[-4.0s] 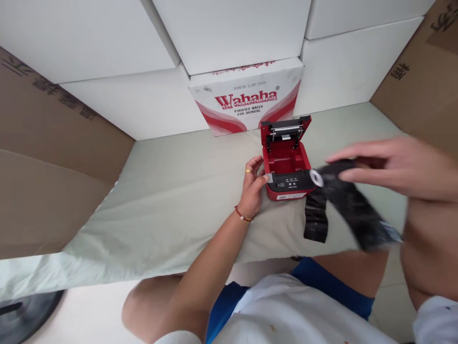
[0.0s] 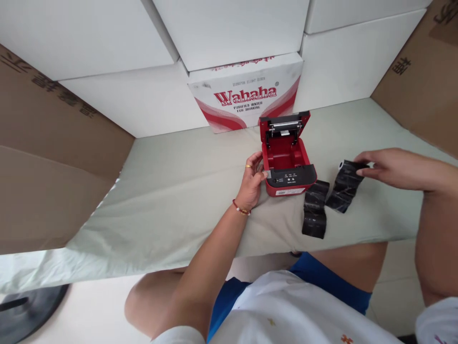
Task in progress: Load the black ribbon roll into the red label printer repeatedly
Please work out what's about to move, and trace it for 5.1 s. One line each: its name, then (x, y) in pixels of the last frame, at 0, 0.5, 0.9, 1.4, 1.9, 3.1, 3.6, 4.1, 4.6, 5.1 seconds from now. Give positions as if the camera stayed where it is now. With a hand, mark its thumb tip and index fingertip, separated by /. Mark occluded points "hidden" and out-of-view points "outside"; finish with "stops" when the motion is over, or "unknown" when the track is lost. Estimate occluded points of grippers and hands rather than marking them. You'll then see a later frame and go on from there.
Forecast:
black ribbon roll: (351, 174) (338, 193) (338, 193) (338, 193) (338, 193) (338, 193) (338, 193) (338, 193) (338, 193) (341, 182)
black ribbon roll: (316, 204) (301, 177) (290, 156) (281, 163) (288, 172) hidden (285, 161) (282, 161) (340, 173) (321, 205)
left hand: (268, 172)/(261, 154) (268, 172)/(261, 155) (267, 171)/(261, 156) (282, 192)/(287, 182) (281, 192)/(291, 186) (269, 170)/(248, 146) (269, 170)/(254, 152) (267, 171)/(256, 152) (267, 171)/(257, 152) (267, 171)/(260, 154)

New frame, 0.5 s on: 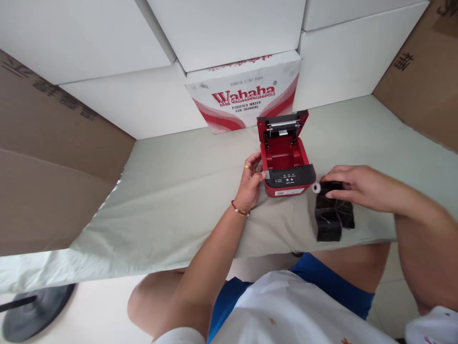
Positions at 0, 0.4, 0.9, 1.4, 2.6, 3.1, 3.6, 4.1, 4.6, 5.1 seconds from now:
black ribbon roll: (346, 208) (346, 208) (346, 208) (346, 208) (346, 208) (346, 208) (346, 208) (346, 208) (341, 182) (336, 166)
black ribbon roll: (298, 179) (285, 157) (277, 164) (283, 173) hidden (283, 161) (280, 161) (340, 173) (320, 204) (320, 204)
left hand: (266, 172)/(260, 155) (266, 172)/(260, 156) (280, 193)/(286, 182) (280, 192)/(289, 186) (267, 170)/(246, 146) (267, 170)/(253, 152) (266, 172)/(255, 152) stops

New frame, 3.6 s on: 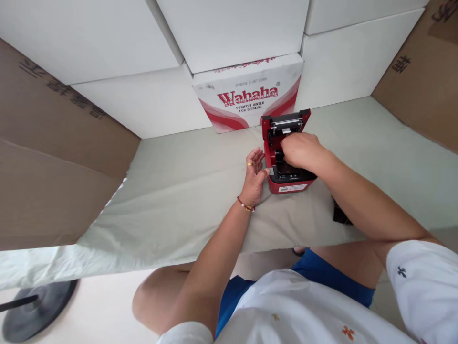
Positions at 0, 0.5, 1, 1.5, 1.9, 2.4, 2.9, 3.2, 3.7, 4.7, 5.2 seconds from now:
black ribbon roll: (341, 210) (341, 210) (342, 179) (338, 160) (286, 155) (280, 160) (290, 162) hidden hidden (282, 149) (351, 161)
black ribbon roll: (283, 159) (341, 169) (323, 198) stops
left hand: (269, 169)/(258, 151) (269, 169)/(260, 151) (269, 168)/(263, 152) (267, 166)/(261, 152) (276, 181)/(277, 166) (290, 187)/(297, 176) (293, 189)/(302, 178) (287, 184)/(295, 166) (269, 167)/(253, 133) (270, 169)/(261, 142) (269, 169)/(261, 142)
right hand: (283, 157)/(280, 154) (339, 167)/(339, 167) (340, 179)/(332, 174) (344, 163)/(331, 153) (288, 153)/(281, 146) (282, 141)/(278, 143) (309, 142)/(297, 134) (308, 163)/(300, 156) (306, 180)/(296, 171) (277, 152)/(280, 155) (338, 162)/(339, 160)

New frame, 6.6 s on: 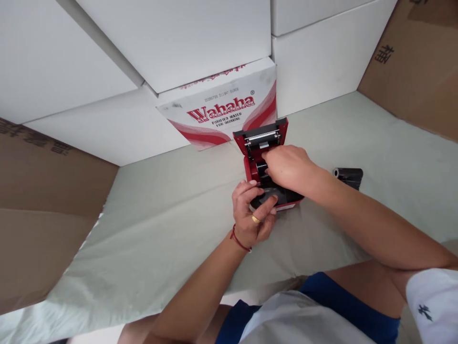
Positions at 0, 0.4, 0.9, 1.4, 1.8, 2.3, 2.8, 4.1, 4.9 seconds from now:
black ribbon roll: (348, 177) (348, 177) (348, 177) (348, 177) (348, 177) (348, 177) (348, 177) hidden (267, 174)
black ribbon roll: (266, 171) (271, 173) hidden hidden hidden (268, 172) (267, 171) (318, 225) (318, 225)
left hand: (270, 207)/(277, 198) (272, 207)/(281, 199) (256, 207)/(251, 180) (252, 191)/(236, 168) (253, 189)/(235, 155) (255, 191)/(239, 157) (255, 191)/(242, 160) (254, 191)/(246, 161) (269, 206)/(277, 198)
right hand: (268, 168)/(267, 169) (271, 123)/(264, 124) (292, 179)/(276, 174) (289, 194)/(277, 182) (291, 212)/(279, 199) (274, 170)/(276, 178) (266, 168)/(264, 168) unknown

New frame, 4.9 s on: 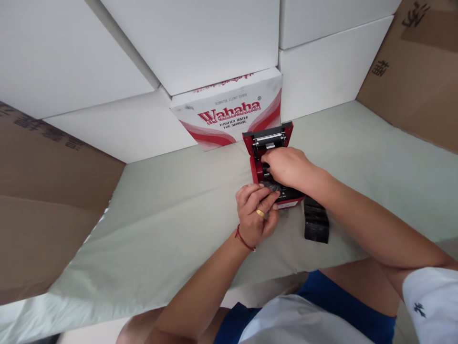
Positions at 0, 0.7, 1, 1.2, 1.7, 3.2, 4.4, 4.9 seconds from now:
black ribbon roll: (270, 174) (274, 175) hidden hidden hidden (356, 176) (345, 183) (345, 183)
black ribbon roll: (316, 218) (316, 218) (316, 218) (316, 218) (316, 218) (316, 218) hidden (272, 166)
left hand: (272, 203)/(281, 194) (287, 209)/(299, 190) (289, 209)/(295, 196) (288, 208)/(297, 196) (257, 188)/(243, 158) (257, 187)/(252, 165) stops
right hand: (272, 167)/(264, 167) (282, 155)/(271, 153) (290, 175)/(277, 176) (288, 177)/(276, 175) (298, 199)/(291, 204) (353, 175)/(356, 176) unknown

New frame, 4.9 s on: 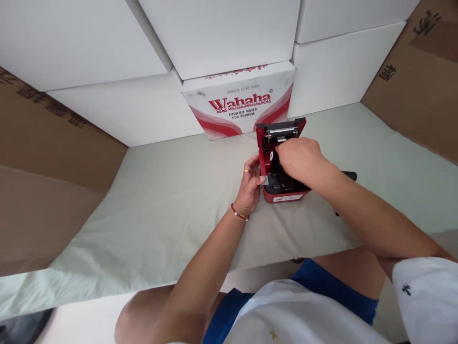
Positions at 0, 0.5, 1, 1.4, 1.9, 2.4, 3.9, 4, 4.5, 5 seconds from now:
black ribbon roll: (348, 179) (348, 179) (348, 179) (348, 179) (348, 179) (348, 179) (348, 179) (348, 179) (344, 180) (340, 184)
black ribbon roll: (279, 159) (280, 166) (284, 170) hidden hidden hidden (296, 159) (328, 160) (320, 188) (320, 188)
left hand: (265, 177)/(259, 158) (265, 180)/(261, 165) (281, 202)/(295, 187) (268, 185)/(265, 164) (258, 178)/(264, 169) (267, 178)/(248, 149) (260, 170)/(256, 166) stops
right hand: (280, 158)/(277, 161) (288, 141)/(282, 145) (302, 144)/(288, 140) (306, 166)/(295, 174) (306, 165)/(295, 174) (302, 192)/(290, 187) (300, 165)/(296, 156) (328, 158)/(324, 152) (341, 177)/(337, 174) (352, 187)/(337, 173)

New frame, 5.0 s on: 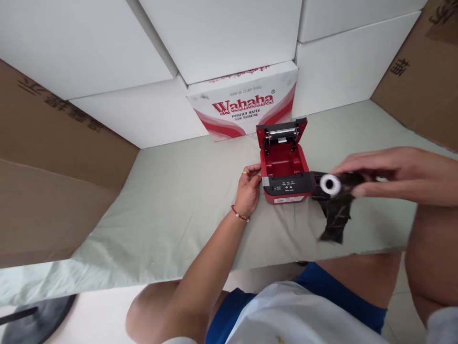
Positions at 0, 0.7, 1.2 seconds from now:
black ribbon roll: (342, 186) (281, 164) (280, 167)
left hand: (263, 173)/(259, 168) (283, 200)/(291, 185) (289, 204)/(294, 188)
right hand: (353, 190)/(339, 175) (284, 161)/(278, 155) (290, 127)/(283, 120)

